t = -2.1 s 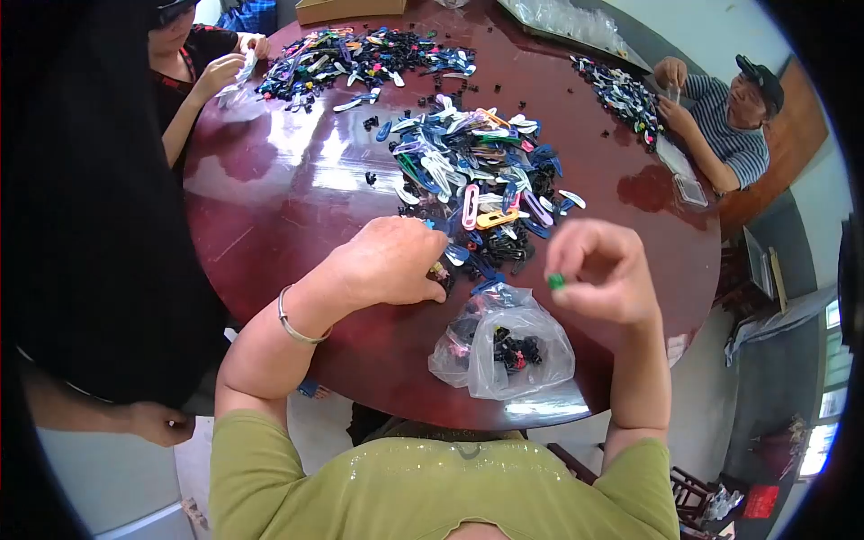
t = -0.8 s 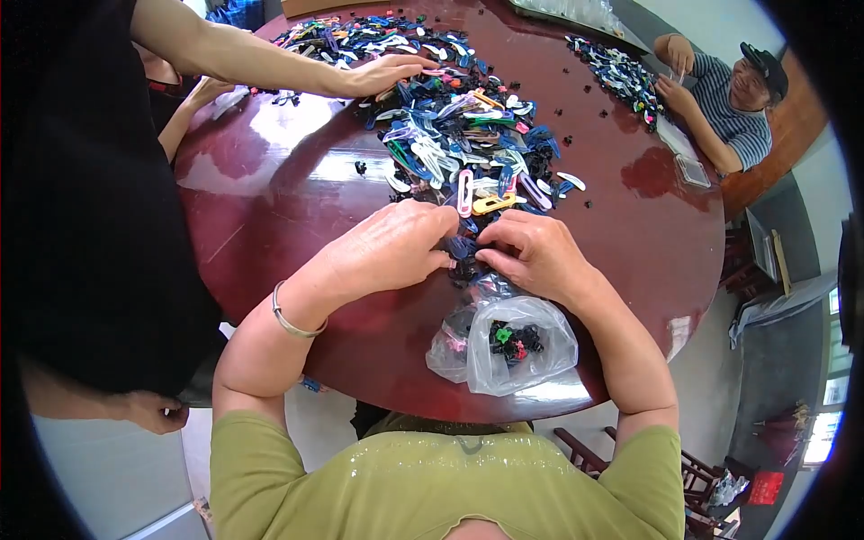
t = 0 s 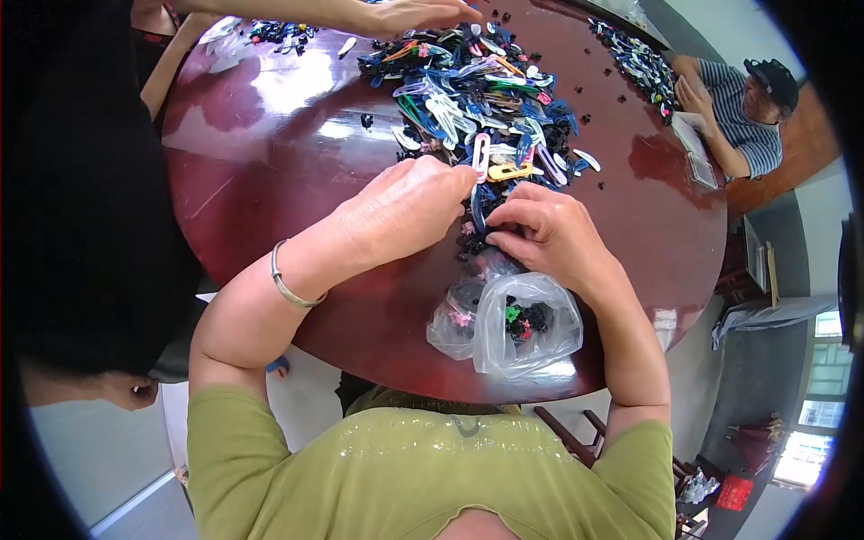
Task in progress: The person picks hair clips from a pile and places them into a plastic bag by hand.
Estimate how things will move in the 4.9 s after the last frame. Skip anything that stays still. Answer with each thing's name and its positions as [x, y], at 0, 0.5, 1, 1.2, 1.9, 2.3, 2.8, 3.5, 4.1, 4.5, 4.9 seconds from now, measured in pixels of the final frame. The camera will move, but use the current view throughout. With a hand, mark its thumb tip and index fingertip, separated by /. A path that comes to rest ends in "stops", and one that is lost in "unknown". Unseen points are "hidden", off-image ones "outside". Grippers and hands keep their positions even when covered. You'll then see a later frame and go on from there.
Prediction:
yellow flower claw clip: [455, 223] [455, 223] [455, 223] [455, 223] hidden hidden hidden [455, 218] [501, 261] [538, 298] [500, 319]
left hand: [455, 204]/[451, 198] [435, 209]/[434, 200] [438, 226]/[435, 216] [433, 229]/[436, 217] [448, 234]/[437, 211] [453, 226]/[439, 205] [447, 223]/[438, 210] [438, 202]/[439, 189] [462, 211]/[467, 196] [458, 200]/[450, 171] [460, 198]/[451, 177]
right hand: [497, 240]/[498, 226] [529, 231]/[527, 218] [506, 239]/[504, 227] [488, 236]/[478, 225] [487, 249]/[490, 238] [482, 252]/[486, 237] [542, 263]/[546, 252] [471, 236]/[469, 218] [473, 227]/[481, 216] [556, 304]/[559, 300] [492, 240]/[494, 221]

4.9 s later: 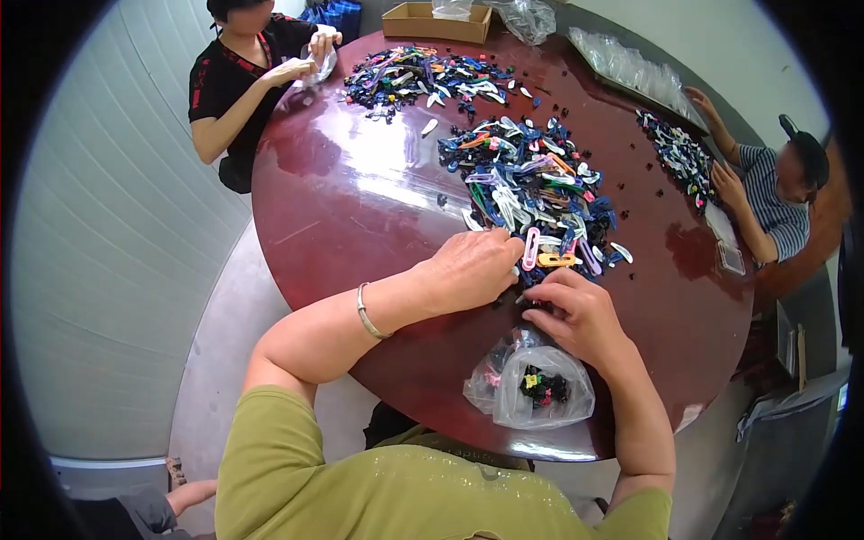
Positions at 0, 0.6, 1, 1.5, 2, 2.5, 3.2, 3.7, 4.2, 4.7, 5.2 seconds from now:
pink flower claw clip: hidden hidden hidden [539, 297] [548, 346] [556, 403] stops
small black claw clip: hidden hidden hidden hidden hidden hidden hidden hidden [577, 281] [591, 265] [631, 235]
left hand: [510, 277]/[505, 259] [504, 257]/[502, 244] [497, 228]/[495, 228] [494, 258]/[493, 253] [488, 306]/[488, 292] [491, 305]/[487, 294] [499, 292]/[492, 280] [527, 363]/[542, 340] [549, 355]/[555, 339] [537, 277]/[554, 242] [480, 153]/[450, 129]
right hand: [531, 315]/[535, 299] [556, 280]/[550, 275] [584, 313]/[576, 303] [559, 304]/[556, 294] [558, 302]/[559, 297] [576, 336]/[579, 332] [557, 310]/[559, 298] [555, 306]/[560, 298] [580, 286]/[582, 282] [593, 264]/[591, 268] [634, 236]/[629, 233]

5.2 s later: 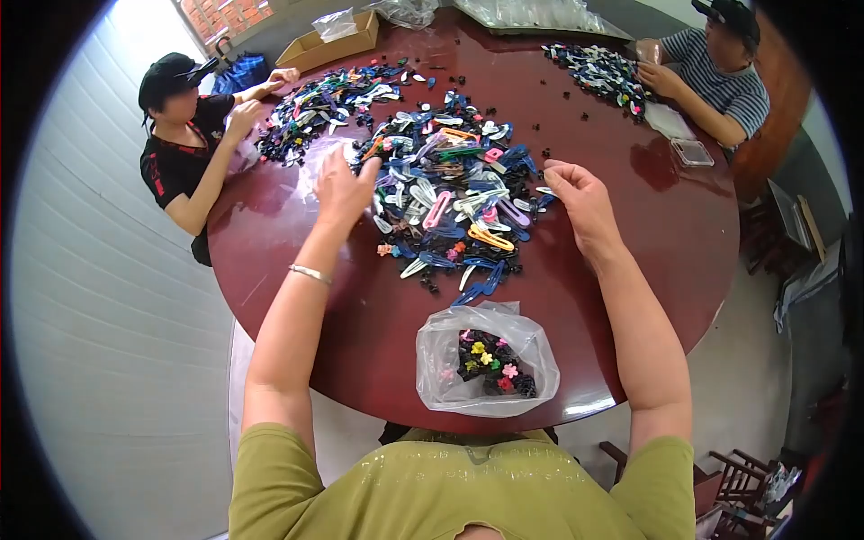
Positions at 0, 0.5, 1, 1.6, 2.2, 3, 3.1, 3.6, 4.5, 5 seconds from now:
small black claw clip: [544, 171] [503, 185] [443, 175] hidden hidden hidden hidden [595, 195] [540, 217] [478, 206]
bunch of assorted hair clips: [448, 186] [447, 191] [434, 206] [422, 205] [441, 194] [435, 199] [435, 208] [444, 206] [443, 217] [446, 199]
left hand: [374, 159]/[344, 148] [407, 157]/[392, 168] [415, 153]/[421, 159] [375, 134]/[375, 147] [414, 118]/[402, 127] [409, 124]/[418, 131] [409, 136]/[422, 142] [289, 214]/[271, 208] [400, 309]/[358, 239] [440, 225]/[408, 176]
right hand: [545, 171]/[543, 170] [508, 182]/[503, 181] [444, 175]/[438, 172] [484, 181]/[490, 184] [440, 109]/[444, 114] [442, 127]/[440, 135] [449, 140]/[446, 146] [602, 190]/[596, 192] [542, 211]/[539, 214] [479, 211]/[481, 218]

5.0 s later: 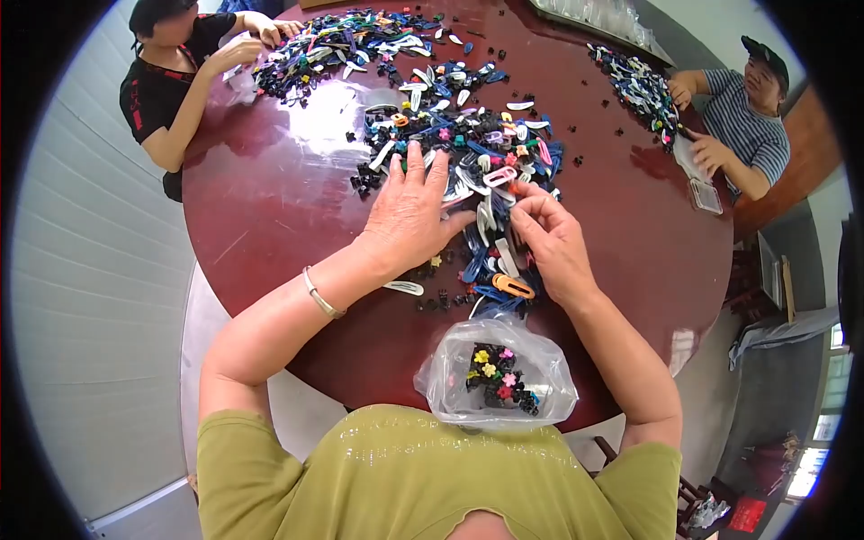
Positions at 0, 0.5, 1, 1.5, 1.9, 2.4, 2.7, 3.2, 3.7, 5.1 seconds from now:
small black claw clip: [512, 208] [592, 285] [529, 282] [503, 252] [506, 236] hidden hidden hidden hidden hidden
small black claw clip: hidden hidden hidden hidden hidden hidden [555, 274] [559, 270] [530, 285] hidden
left hand: [461, 215]/[436, 152] [404, 264]/[373, 180] [453, 284]/[420, 197] [436, 258]/[417, 191] [433, 246]/[418, 230] [448, 266]/[444, 257] [448, 376]/[467, 352] [445, 277]/[450, 274] [437, 276]/[445, 264] [405, 231]/[412, 216]
right hand: [512, 215]/[511, 221] [595, 278]/[593, 279] [533, 274]/[523, 274] [508, 240]/[501, 245] [513, 232]/[508, 233] [535, 361]/[526, 350] [557, 250]/[556, 244] [563, 276]/[563, 263] [531, 295]/[527, 275] [460, 274]/[451, 228]

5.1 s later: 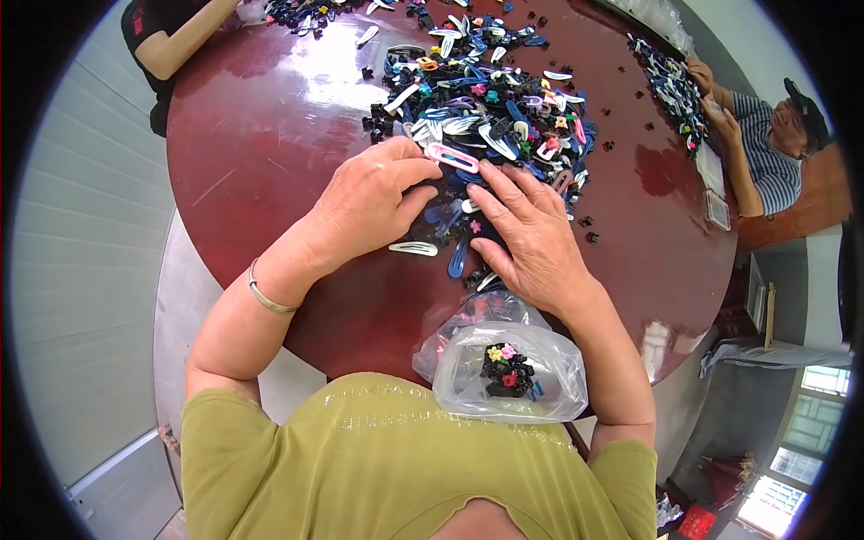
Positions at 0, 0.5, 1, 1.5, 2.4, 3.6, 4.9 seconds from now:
red flower claw clip: hidden [502, 180] [502, 180] [502, 180] [502, 180] [502, 180] [522, 230]
left hand: [423, 188]/[434, 172] [421, 235]/[428, 227] [411, 228]/[415, 220] [443, 213]/[447, 204] [482, 342]/[485, 329] [450, 248]/[464, 226] [475, 243]/[505, 213]
right hand: [478, 245]/[477, 192] [480, 258]/[474, 229] [489, 248]/[489, 234] [469, 249]/[476, 240] [517, 224]/[518, 211] [535, 233]/[535, 227] [532, 238]/[537, 232]

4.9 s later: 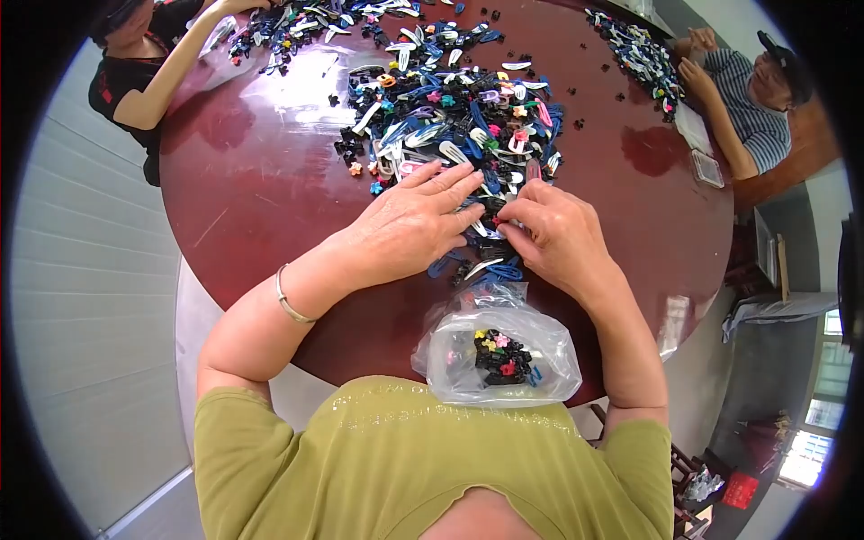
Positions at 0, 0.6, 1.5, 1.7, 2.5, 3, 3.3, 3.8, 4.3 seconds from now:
red flower claw clip: [498, 221] [526, 355] hidden hidden hidden hidden hidden hidden hidden
left hand: [454, 242]/[478, 208] [458, 242]/[469, 222] [456, 218]/[461, 204] [453, 220]/[465, 207] [458, 221]/[471, 204] [445, 207]/[460, 172] [441, 218]/[460, 189] [442, 221]/[442, 213] [452, 215]/[448, 206]
right hand: [508, 227]/[512, 220] [535, 362]/[529, 349] [501, 243]/[494, 227] [501, 242]/[500, 230] [500, 237]/[501, 229] [519, 238]/[522, 235] [510, 343]/[516, 334] [488, 256]/[494, 242] [489, 257]/[500, 246]

